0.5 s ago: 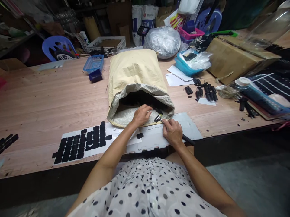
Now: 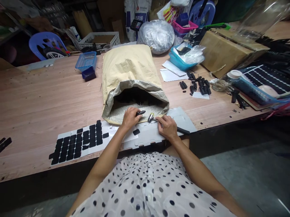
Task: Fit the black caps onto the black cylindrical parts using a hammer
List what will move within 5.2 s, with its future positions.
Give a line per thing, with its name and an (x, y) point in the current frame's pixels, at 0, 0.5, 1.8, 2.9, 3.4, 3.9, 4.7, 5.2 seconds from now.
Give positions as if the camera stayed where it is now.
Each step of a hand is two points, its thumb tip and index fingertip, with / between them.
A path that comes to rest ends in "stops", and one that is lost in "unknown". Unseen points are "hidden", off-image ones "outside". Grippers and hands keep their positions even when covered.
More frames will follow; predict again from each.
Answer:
small hammer with black handle: (156, 120) (161, 116) (158, 122) (159, 115) stops
black cylindrical part: (140, 113) (144, 128) (144, 129) (143, 127) (148, 152) (143, 150) hidden hidden
black cylindrical part: hidden hidden hidden hidden hidden hidden (138, 105) (140, 121)
left hand: (141, 115)/(141, 114) (143, 130)/(144, 127) (145, 129)/(145, 127) (140, 124)/(140, 131) (148, 152)/(149, 151) (145, 154)/(147, 154) (138, 103)/(135, 104) (140, 123)/(137, 125)
right hand: (159, 122)/(154, 118) (162, 120)/(157, 115) (161, 127)/(155, 120) (161, 117)/(158, 113) stops

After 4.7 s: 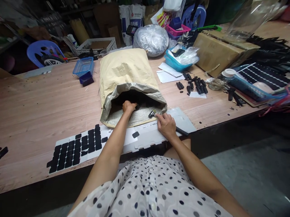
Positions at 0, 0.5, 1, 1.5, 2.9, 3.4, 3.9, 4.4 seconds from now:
black cylindrical part: (137, 107) (139, 123) (141, 126) (144, 127) (143, 128) (156, 130) (153, 132) (143, 129)
left hand: (136, 105)/(134, 106) (139, 125)/(136, 127) (138, 127)/(139, 130) (141, 130)/(142, 127) (141, 132)/(142, 129) (148, 134)/(157, 130) (150, 134)/(151, 131) (141, 129)/(143, 127)

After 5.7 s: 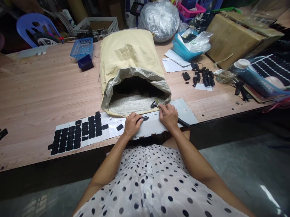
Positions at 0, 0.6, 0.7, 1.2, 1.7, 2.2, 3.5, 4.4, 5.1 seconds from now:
small hammer with black handle: (159, 107) (159, 107) (159, 107) (159, 107) (159, 107) (159, 107) (158, 107) (154, 118) (156, 117)
right hand: (161, 110)/(158, 106) (161, 110)/(158, 106) (161, 110)/(158, 106) (161, 110)/(158, 105) (160, 110)/(158, 105) (161, 110)/(158, 105) (160, 110)/(157, 106) (157, 122)/(150, 116) (158, 123)/(151, 115)

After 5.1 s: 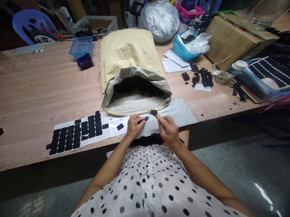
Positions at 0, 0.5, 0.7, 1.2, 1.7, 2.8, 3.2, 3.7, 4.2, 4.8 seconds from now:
small hammer with black handle: (157, 117) (153, 121) (157, 117) (161, 115) (161, 115) (160, 110) (169, 119) (169, 119) (169, 119) (166, 115)
left hand: (144, 120)/(146, 119) (144, 120)/(146, 119) (143, 120)/(146, 119) (141, 118)/(144, 117) (141, 117)/(143, 118) (142, 119)/(143, 119) (141, 115)/(140, 124) (140, 114)/(141, 121) (143, 125)/(142, 122) (146, 124)/(146, 121)
right hand: (158, 122)/(151, 115) (157, 123)/(150, 117) (158, 121)/(152, 115) (161, 117)/(156, 112) (161, 117)/(156, 112) (161, 113)/(157, 108) (146, 121)/(144, 115) (143, 122)/(142, 120) (143, 123)/(142, 121) (164, 116)/(164, 112)

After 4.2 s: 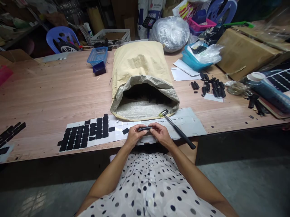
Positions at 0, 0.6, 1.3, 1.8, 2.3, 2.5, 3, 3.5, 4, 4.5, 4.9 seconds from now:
small hammer with black handle: (176, 127) (173, 123) (158, 129) (160, 127) (169, 113) stops
black cylindrical part: (145, 128) (150, 128) (148, 125) (149, 126) (150, 124) (148, 123) (156, 153) hidden hidden hidden hidden
black cylindrical part: hidden hidden hidden hidden hidden hidden hidden hidden (144, 96) (144, 121) (146, 123)
left hand: (148, 131)/(147, 128) (151, 130)/(152, 127) (151, 128)/(153, 126) (151, 128)/(152, 125) (147, 123)/(148, 128) (145, 121)/(145, 128) (156, 150)/(155, 155) (146, 151)/(147, 146) (149, 97)/(147, 98) (144, 123)/(146, 120) (146, 126)/(147, 121)
right hand: (149, 129)/(147, 127) (170, 123)/(171, 120) (162, 135)/(154, 126) (165, 133)/(157, 125) (173, 118)/(167, 112) stops

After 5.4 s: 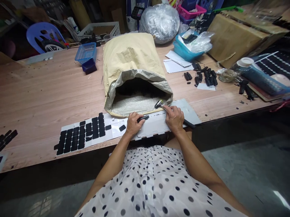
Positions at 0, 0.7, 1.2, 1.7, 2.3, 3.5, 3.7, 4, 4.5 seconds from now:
small hammer with black handle: (163, 107) (156, 117) (150, 121) (153, 118) (159, 108) stops
black cylindrical part: (143, 118) (144, 118) (143, 119) (143, 119) (137, 116) hidden hidden hidden hidden
left hand: (142, 120)/(144, 117) (145, 120)/(145, 118) (145, 120)/(146, 119) (145, 120)/(145, 119) (135, 112)/(140, 119) (146, 141)/(147, 142) (148, 143)/(148, 143) (148, 131)/(150, 133) (124, 98)/(125, 95)
right hand: (167, 112)/(163, 106) (158, 120)/(152, 114) (155, 124)/(148, 119) (159, 122)/(152, 117) (163, 112)/(159, 108) (162, 112)/(157, 107) stops

